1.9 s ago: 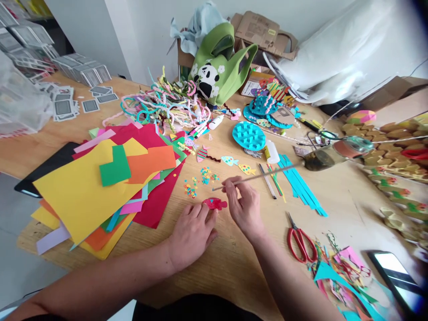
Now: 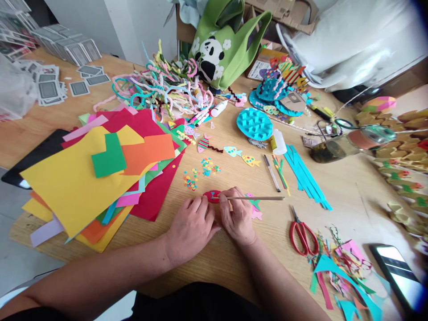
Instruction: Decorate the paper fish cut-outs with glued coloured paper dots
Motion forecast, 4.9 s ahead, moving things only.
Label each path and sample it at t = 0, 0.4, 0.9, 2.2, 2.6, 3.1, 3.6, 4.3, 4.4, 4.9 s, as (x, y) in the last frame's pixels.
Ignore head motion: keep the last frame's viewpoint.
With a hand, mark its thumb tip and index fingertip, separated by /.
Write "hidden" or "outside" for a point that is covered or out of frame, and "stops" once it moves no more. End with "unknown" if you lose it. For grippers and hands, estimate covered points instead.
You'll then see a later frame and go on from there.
thin wooden stick: (249, 198) (249, 198) (249, 197) (252, 188) (253, 187) (255, 187) (254, 187) (272, 193) (272, 193) (258, 191)
left hand: (218, 224)/(211, 209) (218, 224)/(211, 209) (217, 221)/(211, 207) stops
right hand: (222, 197)/(217, 202) (222, 197)/(217, 202) (223, 197)/(218, 202) (229, 192)/(225, 201) (229, 192)/(225, 200) (232, 191)/(227, 200) (231, 191)/(226, 200) (242, 191)/(232, 197) (242, 191)/(232, 196) (231, 193)/(223, 202)

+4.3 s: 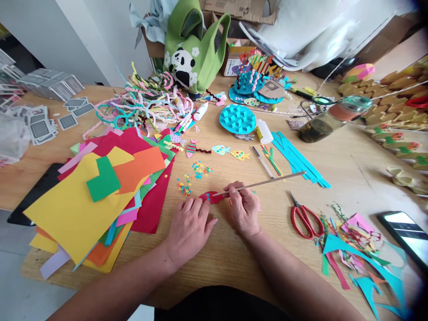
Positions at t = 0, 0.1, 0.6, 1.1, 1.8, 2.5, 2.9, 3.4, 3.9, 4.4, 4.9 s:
thin wooden stick: (259, 184) (259, 184) (246, 185) (261, 183) (251, 150) (237, 162) (236, 163) (251, 174) (245, 182) (242, 182) (241, 183)
left hand: (213, 218)/(209, 205) (213, 218)/(209, 206) (213, 220)/(208, 211) (217, 224)/(214, 204) stops
right hand: (232, 188)/(224, 195) (231, 188)/(224, 195) (221, 192)/(217, 202) (232, 187)/(225, 193) (226, 160)/(221, 167) (216, 170)/(212, 175) (216, 170)/(212, 175) (222, 182)/(218, 192) (219, 190)/(216, 199) stops

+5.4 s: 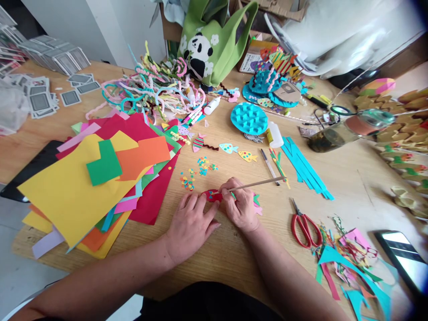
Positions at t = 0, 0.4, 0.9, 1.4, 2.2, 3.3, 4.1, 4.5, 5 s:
left hand: (217, 223)/(219, 202) (217, 223)/(219, 202) (217, 222)/(219, 202) (217, 222)/(218, 202) (217, 223)/(219, 202) (217, 223)/(218, 202) (213, 213)/(210, 199) (205, 203)/(212, 195) (206, 203)/(213, 194)

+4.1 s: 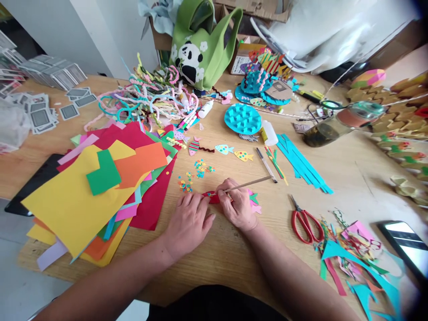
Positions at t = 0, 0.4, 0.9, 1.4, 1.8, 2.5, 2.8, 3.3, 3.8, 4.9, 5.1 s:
thin wooden stick: (242, 185) (241, 184) (240, 183) (245, 176) (253, 178) (255, 179) (250, 180) (254, 181) (259, 181) (273, 166) (269, 167)
left hand: (212, 215)/(209, 201) (204, 206)/(211, 197) (205, 205)/(211, 196) (205, 206)/(211, 198) (205, 206)/(211, 199) (204, 210)/(210, 207) (209, 215)/(210, 208) (214, 221)/(217, 204) stops
right hand: (221, 191)/(217, 199) (221, 191)/(219, 199) (222, 189)/(220, 198) (225, 185)/(222, 194) (231, 184)/(226, 194) (232, 185)/(227, 194) (227, 187)/(223, 196) (230, 186)/(227, 197) (233, 184)/(226, 192) (242, 165)/(233, 170) (240, 169)/(231, 174)

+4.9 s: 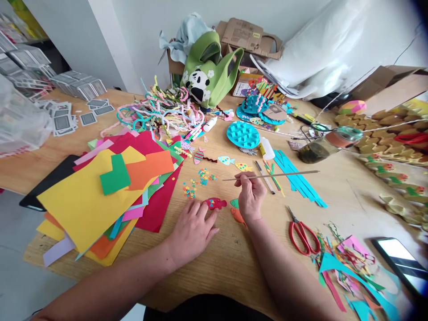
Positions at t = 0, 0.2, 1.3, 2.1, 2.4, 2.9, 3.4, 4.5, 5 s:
thin wooden stick: (270, 176) (266, 177) (246, 174) (260, 175) (266, 208) (253, 211) (252, 209) (249, 210) (248, 210)
right hand: (243, 174)/(235, 178) (241, 178)/(232, 182) (227, 174)/(222, 176) (231, 178)/(226, 183) (231, 202)/(226, 205) (226, 206)/(222, 208) (224, 205)/(220, 207) stops

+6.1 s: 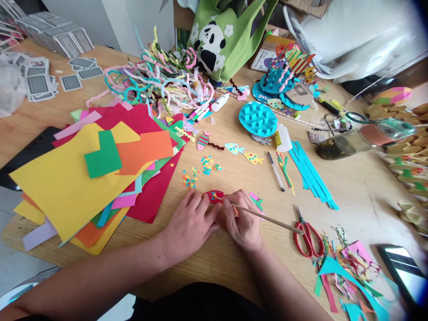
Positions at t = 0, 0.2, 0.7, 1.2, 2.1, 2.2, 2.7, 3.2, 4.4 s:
thin wooden stick: (259, 215) (259, 215) (259, 217) (259, 217) (260, 224) (261, 224) (261, 229) (260, 233) (273, 246)
right hand: (226, 203)/(221, 206) (226, 203)/(221, 206) (226, 203)/(221, 206) (225, 203)/(221, 206) (226, 204)/(220, 206) (226, 205)/(220, 206) (226, 206)/(219, 207) (224, 207)/(217, 206) (232, 212)/(226, 210)

